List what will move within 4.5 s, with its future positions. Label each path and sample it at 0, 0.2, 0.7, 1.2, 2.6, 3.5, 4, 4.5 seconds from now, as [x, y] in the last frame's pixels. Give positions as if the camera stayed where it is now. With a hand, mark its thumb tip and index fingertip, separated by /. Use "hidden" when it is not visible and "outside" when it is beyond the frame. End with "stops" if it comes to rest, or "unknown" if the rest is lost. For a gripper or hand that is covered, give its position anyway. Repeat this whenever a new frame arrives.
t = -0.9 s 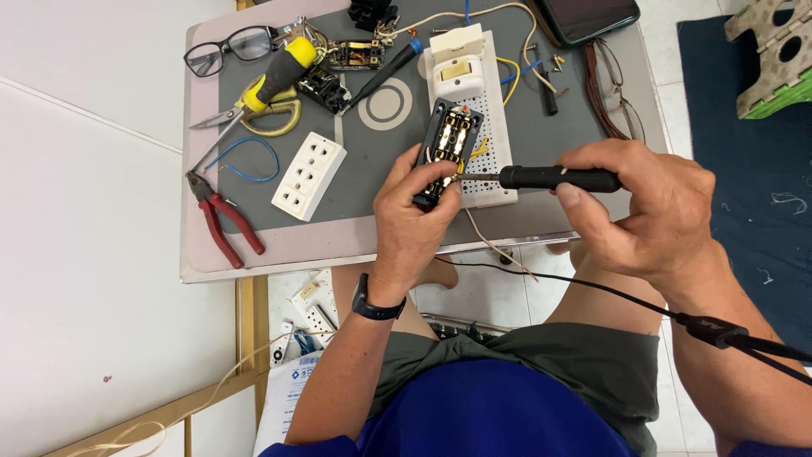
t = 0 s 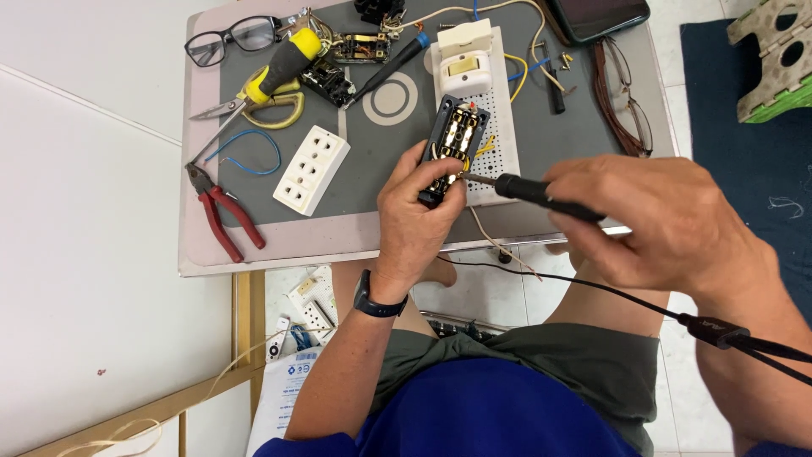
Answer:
black-handled screwdriver: [535, 193] [531, 181] [523, 171] [515, 173] [517, 155] [626, 128] [597, 133] [600, 144]
black socket base with brass contacts: [453, 146] [452, 147] [450, 147] [447, 148] [447, 150] [447, 144] [463, 136] [436, 128]
white perforated board with switch and wires: [482, 117] [482, 117] [482, 117] [482, 117] [482, 117] [482, 117] [493, 117] [465, 114]
left hand: [454, 182]/[461, 167] [454, 182]/[460, 167] [453, 183]/[460, 168] [452, 183]/[458, 170] [451, 183]/[419, 125] [446, 169]/[427, 132] [447, 171]/[435, 141] [465, 154]/[412, 93]
right hand: [556, 207]/[554, 197] [546, 200]/[564, 172] [517, 179]/[590, 170] [534, 177]/[568, 163] [525, 165]/[550, 123] [632, 143]/[643, 112] [568, 176]/[576, 160] [518, 211]/[494, 220]

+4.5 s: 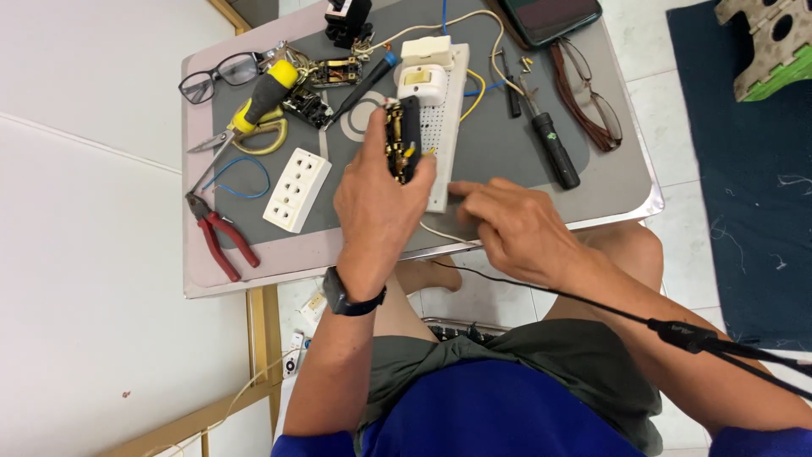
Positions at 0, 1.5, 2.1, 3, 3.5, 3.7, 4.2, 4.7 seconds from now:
black socket base with brass contacts: [402, 140] [385, 128] [409, 135] [420, 147] [423, 144] [424, 144] [417, 141] [416, 153]
white perforated board with switch and wires: [431, 124] [415, 106] [441, 104] [436, 121] stops
left hand: [431, 161]/[378, 109] [386, 153]/[367, 122] [439, 184]/[379, 112] [413, 159]/[400, 136] [418, 145]/[404, 126] [422, 148]/[408, 129] [413, 160]/[409, 138] [398, 184]/[401, 161]
right hand: [485, 211]/[462, 221] [447, 116]/[445, 122] [443, 127]/[436, 116] [472, 108]/[492, 73] [435, 186]/[447, 141] [427, 190]/[439, 115] [435, 177]/[424, 128] [424, 195]/[429, 136]

